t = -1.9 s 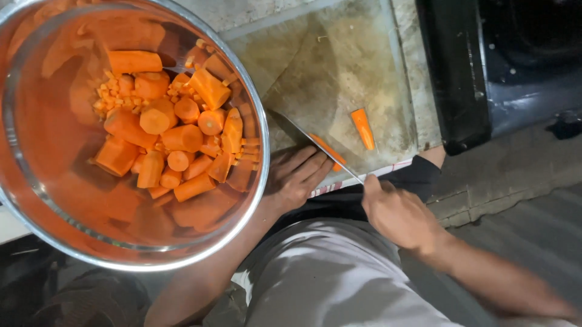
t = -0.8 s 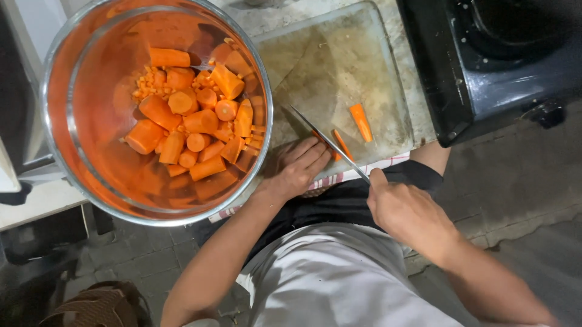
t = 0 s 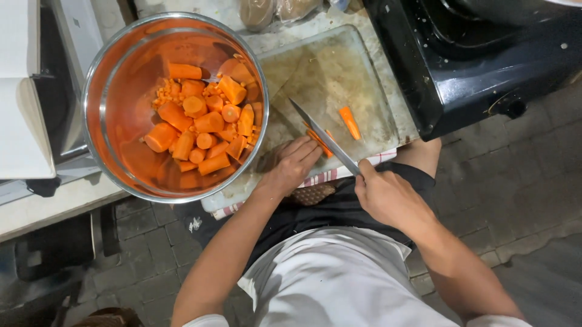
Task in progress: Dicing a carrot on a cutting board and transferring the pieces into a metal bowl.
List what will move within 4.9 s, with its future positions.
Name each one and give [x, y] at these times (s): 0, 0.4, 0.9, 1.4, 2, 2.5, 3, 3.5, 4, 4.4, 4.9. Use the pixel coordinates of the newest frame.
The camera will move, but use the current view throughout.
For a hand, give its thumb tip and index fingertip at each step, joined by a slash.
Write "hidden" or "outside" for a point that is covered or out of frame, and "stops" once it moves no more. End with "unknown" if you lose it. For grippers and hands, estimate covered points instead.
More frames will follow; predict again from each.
kitchen knife with brown handle: [338, 152] [335, 153] [337, 146] [363, 147] [366, 151] [378, 151] [355, 148] [346, 147] [342, 145] [337, 142] [325, 129]
carrot piece: [320, 143] [325, 143] [318, 141] [327, 144] [336, 145] [350, 149] [326, 134] stops
left hand: [318, 153]/[323, 149] [318, 155]/[323, 149] [320, 155]/[325, 149] [324, 153]/[328, 146] [328, 153]/[331, 149] [346, 155]/[350, 151] [327, 145]/[324, 135] [330, 145]/[327, 133] [326, 145]/[326, 143] stops
right hand: [361, 178]/[363, 178] [359, 182]/[361, 178] [353, 172]/[358, 168] [381, 177]/[384, 182] [381, 178]/[384, 186] [389, 181]/[394, 188] [372, 179]/[375, 180] [364, 180]/[368, 182] [362, 174]/[364, 177] [357, 173]/[361, 175] [343, 156]/[349, 161]

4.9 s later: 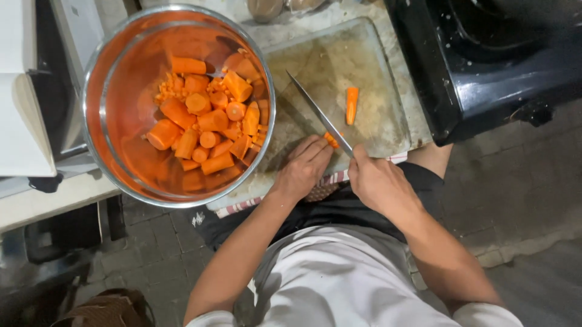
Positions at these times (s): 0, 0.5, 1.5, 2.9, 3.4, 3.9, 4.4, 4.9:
kitchen knife with brown handle: [335, 133] [328, 131] [326, 129] [334, 122] [332, 128] [330, 126] [324, 118] [324, 124]
carrot piece: [331, 141] [332, 133] [332, 129] [341, 124] [337, 128] [335, 125] stops
left hand: [333, 149]/[336, 147] [331, 148]/[333, 147] [331, 152]/[334, 147] [338, 147]/[342, 144] [331, 144]/[334, 143] [323, 144]/[331, 143] [322, 148]/[326, 141] [321, 147]/[323, 144]
right hand: [353, 163]/[358, 167] [344, 163]/[351, 164] [342, 163]/[347, 165] [352, 148]/[355, 144] [345, 159]/[352, 159] [345, 154]/[354, 161] [341, 146]/[347, 144] [340, 158]/[346, 157]

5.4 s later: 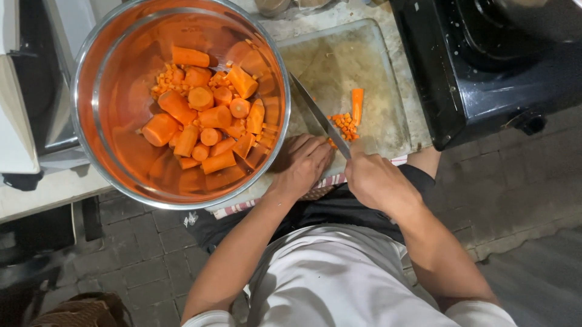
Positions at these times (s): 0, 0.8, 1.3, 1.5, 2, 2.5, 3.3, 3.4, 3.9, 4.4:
kitchen knife with brown handle: [331, 133] [326, 129] [356, 135] [354, 137] [407, 190] [384, 162] [343, 158] [338, 159] [344, 155] [345, 183]
carrot piece: [342, 128] [344, 129] [346, 137] [346, 142] [349, 130] [353, 128] hidden hidden hidden hidden
left hand: [327, 147]/[332, 147] [330, 148]/[334, 148] [331, 143]/[337, 136] [360, 166]/[363, 141] [349, 151]/[350, 114] [356, 137]/[346, 112] [351, 115]/[341, 91] [346, 113]/[338, 90] [332, 104]/[318, 61] [144, 40]/[164, 25]
right hand: [353, 166]/[356, 166] [343, 164]/[346, 166] [367, 162]/[372, 153] [372, 174]/[381, 161] [428, 233]/[440, 215] [408, 190]/[400, 179] [351, 181]/[347, 168] [346, 181]/[344, 169] [346, 222]/[355, 191] [374, 244]/[372, 225]

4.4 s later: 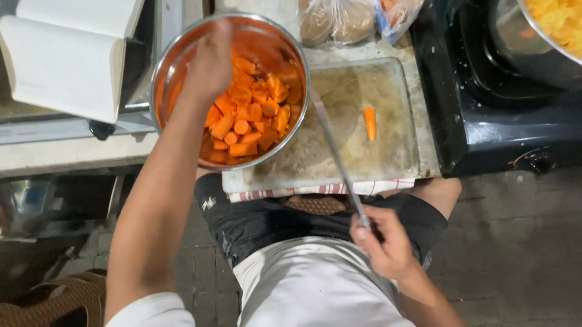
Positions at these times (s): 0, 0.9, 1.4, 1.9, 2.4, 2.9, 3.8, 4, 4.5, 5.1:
kitchen knife with brown handle: [344, 173] [404, 174] [373, 162] [363, 149] [364, 135] [364, 156] [390, 144] [382, 157] [368, 161] [361, 154]
tapered carrot half: [370, 124] [363, 145] [355, 144] [355, 142] [354, 144] [354, 139] [358, 149] [350, 148] [342, 154] [343, 151]
left hand: [215, 27]/[229, 30] [364, 147]/[362, 146] [355, 149]/[357, 148] [357, 144]/[356, 145] [351, 147]/[353, 149] [353, 143]/[352, 146] [350, 148]/[357, 138] [348, 155]/[344, 151] [332, 166]/[333, 156] [335, 161]/[340, 158]
right hand: [361, 232]/[363, 213] [409, 208]/[414, 192] [388, 200]/[383, 174] [377, 190]/[373, 165] [372, 170]/[366, 147] [380, 194]/[374, 172] [395, 175]/[398, 147] [388, 190]/[388, 164] [382, 196]/[377, 172] [374, 192]/[369, 171]

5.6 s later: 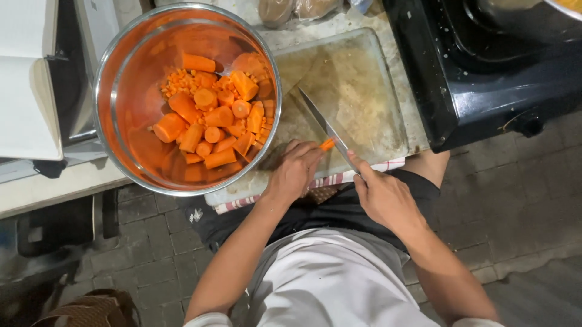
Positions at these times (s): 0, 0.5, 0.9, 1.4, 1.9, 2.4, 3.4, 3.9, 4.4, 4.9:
kitchen knife with brown handle: [338, 143] [335, 146] [330, 137] [329, 138] [328, 136] [327, 138] [324, 138] [320, 140] [322, 149] [355, 140]
left hand: [320, 155]/[326, 153] [321, 156]/[325, 154] [320, 155]/[324, 153] [322, 156]/[327, 155] [324, 153]/[328, 152] [322, 155]/[328, 151] [313, 158]/[318, 154] [316, 158]/[319, 154] [313, 158]/[318, 154] [327, 143]/[331, 141]
right hand: [359, 180]/[348, 159] [352, 179]/[344, 161] [350, 175]/[341, 154] [346, 172]/[338, 150] [348, 169]/[340, 151] [347, 173]/[338, 155] [339, 167]/[329, 145] [335, 170]/[326, 151] [337, 178]/[329, 159] [364, 172]/[363, 143]

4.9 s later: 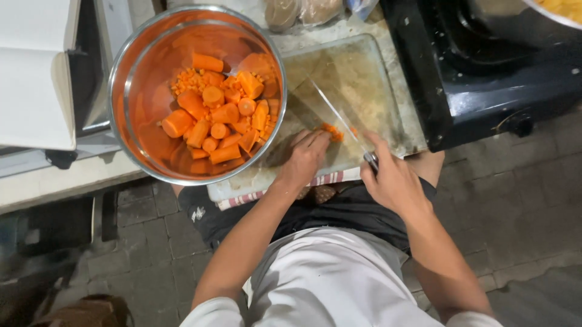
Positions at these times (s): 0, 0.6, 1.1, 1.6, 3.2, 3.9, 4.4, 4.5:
kitchen knife with brown handle: [355, 137] [371, 168] [388, 168] [341, 161] [344, 91] stops
thick carrot chunk: [207, 62] [207, 62] [207, 62] [207, 62] hidden [325, 130] stops
left hand: [328, 138]/[331, 137] [360, 165]/[361, 132] [336, 126]/[327, 103] [340, 115]/[334, 91] [200, 66]/[188, 37] [327, 132]/[333, 125] [323, 130]/[329, 124] [323, 130]/[328, 125]
right hand: [364, 166]/[363, 139] [388, 201]/[403, 192] [403, 189]/[399, 177] [345, 183]/[340, 170] [426, 179]/[420, 183] [423, 176]/[415, 180] [428, 182]/[420, 185] [429, 180]/[420, 183]

